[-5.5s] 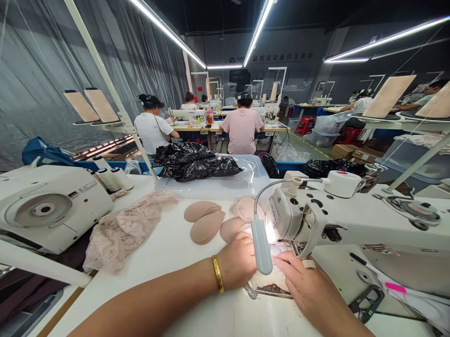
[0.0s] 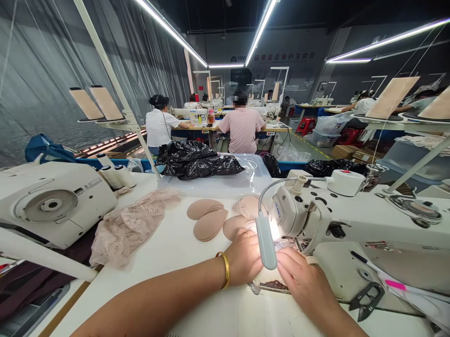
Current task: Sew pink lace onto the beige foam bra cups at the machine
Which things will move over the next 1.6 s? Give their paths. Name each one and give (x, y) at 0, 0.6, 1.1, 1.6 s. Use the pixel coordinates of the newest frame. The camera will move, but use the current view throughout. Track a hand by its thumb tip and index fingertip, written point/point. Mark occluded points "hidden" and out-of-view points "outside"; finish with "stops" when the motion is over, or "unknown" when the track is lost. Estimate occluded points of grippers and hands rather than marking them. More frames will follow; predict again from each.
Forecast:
left hand: (265, 260)/(263, 262) (266, 262)/(262, 259) (278, 259)/(266, 258) (273, 255)/(265, 257)
right hand: (280, 258)/(278, 268) (280, 256)/(275, 260) stops

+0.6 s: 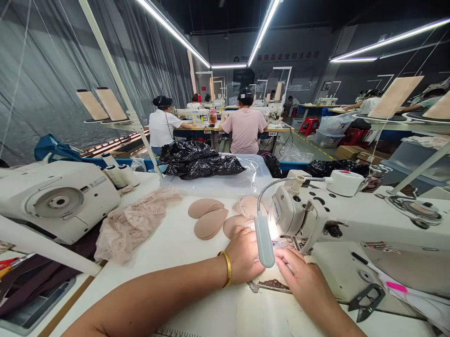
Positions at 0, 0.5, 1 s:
left hand: (265, 261)/(261, 258) (277, 258)/(266, 257) (272, 254)/(264, 256)

